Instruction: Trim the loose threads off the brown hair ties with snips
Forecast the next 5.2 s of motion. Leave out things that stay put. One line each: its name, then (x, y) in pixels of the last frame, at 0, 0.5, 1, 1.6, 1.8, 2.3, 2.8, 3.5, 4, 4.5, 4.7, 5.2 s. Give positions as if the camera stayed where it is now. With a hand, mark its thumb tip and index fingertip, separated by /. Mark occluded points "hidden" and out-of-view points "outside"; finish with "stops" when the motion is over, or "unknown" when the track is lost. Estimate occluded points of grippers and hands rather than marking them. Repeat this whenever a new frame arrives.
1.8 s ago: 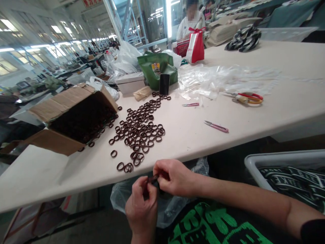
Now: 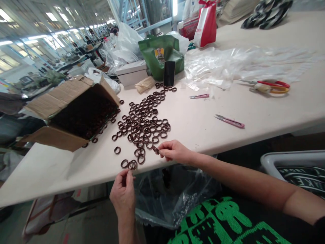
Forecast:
pink thread snips: (230, 122) (230, 122) (230, 122) (230, 122) (230, 122) (230, 122) (230, 122) (230, 122) (230, 122) (230, 119) (230, 116) (226, 129)
brown hair tie: (156, 150) (159, 164) (169, 181) (172, 184) (171, 183) hidden hidden hidden hidden hidden hidden hidden
brown hair tie: hidden hidden (126, 159) (130, 156) (131, 157) (136, 165) (178, 158) (203, 149) (206, 147) (189, 146) (188, 147) (196, 149)
left hand: (130, 172)/(130, 172) (134, 169)/(131, 167) (128, 160)/(125, 159) (135, 159)/(133, 161) (129, 161)/(129, 163) (134, 172)/(133, 170) (177, 161)/(173, 162) (197, 149)/(195, 147) (203, 146)/(203, 146) (187, 144)/(186, 142) (187, 145)/(183, 143) (198, 146)/(192, 150)
right hand: (158, 153)/(156, 155) (162, 166)/(160, 170) (173, 184)/(172, 187) (180, 186)/(175, 190) (179, 186)/(175, 190) (179, 185)/(172, 185) (182, 157)/(182, 155) (207, 147)/(204, 148) (214, 139)/(211, 139) (233, 120)/(233, 122) (232, 117)/(233, 119) (224, 136)/(215, 134)

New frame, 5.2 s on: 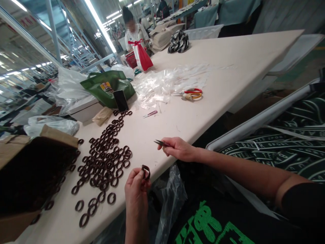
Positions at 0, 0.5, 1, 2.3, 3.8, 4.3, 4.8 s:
pink thread snips: (164, 144) (156, 163) (157, 162) (153, 165) (166, 125) stops
brown hair tie: (146, 172) (150, 172) (152, 169) hidden hidden hidden hidden
bunch of brown hair ties: hidden hidden hidden (81, 190) (81, 190) (71, 210) hidden
left hand: (144, 170)/(144, 174) (148, 169)/(147, 175) (150, 168)/(149, 173) (146, 215)/(147, 220) (85, 191)/(82, 187) (121, 210)/(123, 196) (83, 200)/(86, 188)
right hand: (163, 150)/(159, 150) (154, 168)/(161, 164) (155, 164)/(162, 162) (153, 166)/(150, 166) (135, 144)/(133, 137) (125, 217)/(120, 205) (115, 164)/(111, 157)

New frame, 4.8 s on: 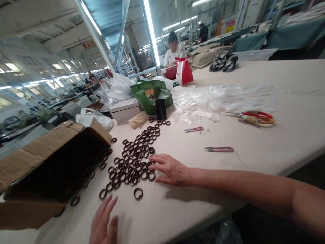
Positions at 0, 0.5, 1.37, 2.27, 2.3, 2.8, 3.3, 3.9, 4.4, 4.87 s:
brown hair tie: hidden hidden hidden (150, 176) (150, 180) (163, 193) (180, 212) (190, 213) (195, 217) (182, 211)
left hand: (114, 215)/(116, 198) (138, 160)/(138, 154) (138, 157)/(139, 159) (148, 176)/(147, 179) (149, 180)/(148, 183) unknown
right hand: (155, 181)/(150, 170) (153, 173)/(155, 171) (148, 162)/(149, 162) (151, 169)/(148, 173) (152, 172)/(149, 179) unknown

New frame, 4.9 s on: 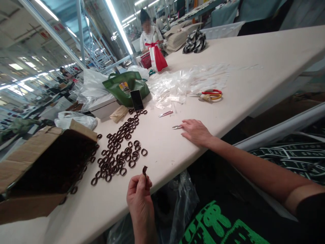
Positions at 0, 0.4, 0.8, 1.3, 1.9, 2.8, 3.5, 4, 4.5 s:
pink thread snips: (180, 127) (180, 126) (175, 137) (174, 163) (169, 168) (170, 165) (170, 164) stops
brown hair tie: (145, 171) (148, 169) (155, 169) (158, 173) (162, 175) (162, 175) (162, 170) (164, 171) (161, 171)
left hand: (142, 176)/(143, 181) (146, 172)/(145, 178) (152, 169)/(152, 177) (155, 172)/(155, 180) (159, 173)/(160, 177) (161, 174)/(159, 180) (161, 173)/(160, 180) (162, 173)/(162, 180) (160, 172)/(159, 177)
right hand: (181, 131)/(179, 127) (183, 126)/(180, 126) (177, 142)/(174, 143) (169, 156)/(172, 174) (164, 165)/(171, 176) (167, 169)/(171, 169) (168, 171)/(174, 166) (169, 169)/(177, 165) (169, 166)/(175, 165)

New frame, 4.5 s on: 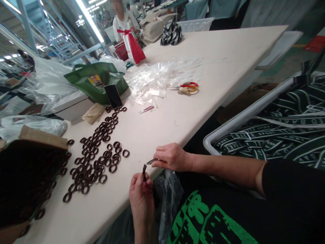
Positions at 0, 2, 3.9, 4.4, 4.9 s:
pink thread snips: (154, 161) hidden (167, 121) stops
left hand: (142, 173)/(142, 178) (152, 207)/(153, 202) (83, 206)/(82, 198) unknown

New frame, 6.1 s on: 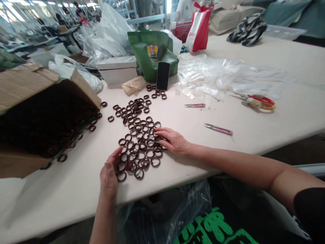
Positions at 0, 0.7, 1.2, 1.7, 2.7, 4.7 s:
bunch of brown hair ties: (140, 155) (147, 185) hidden hidden hidden hidden
left hand: (104, 161)/(120, 150) (114, 186)/(131, 167) unknown
right hand: (160, 142)/(153, 136) (157, 171)/(147, 170) (161, 192)/(150, 188) (144, 131)/(142, 127) (155, 136)/(150, 137) (169, 80)/(169, 81)

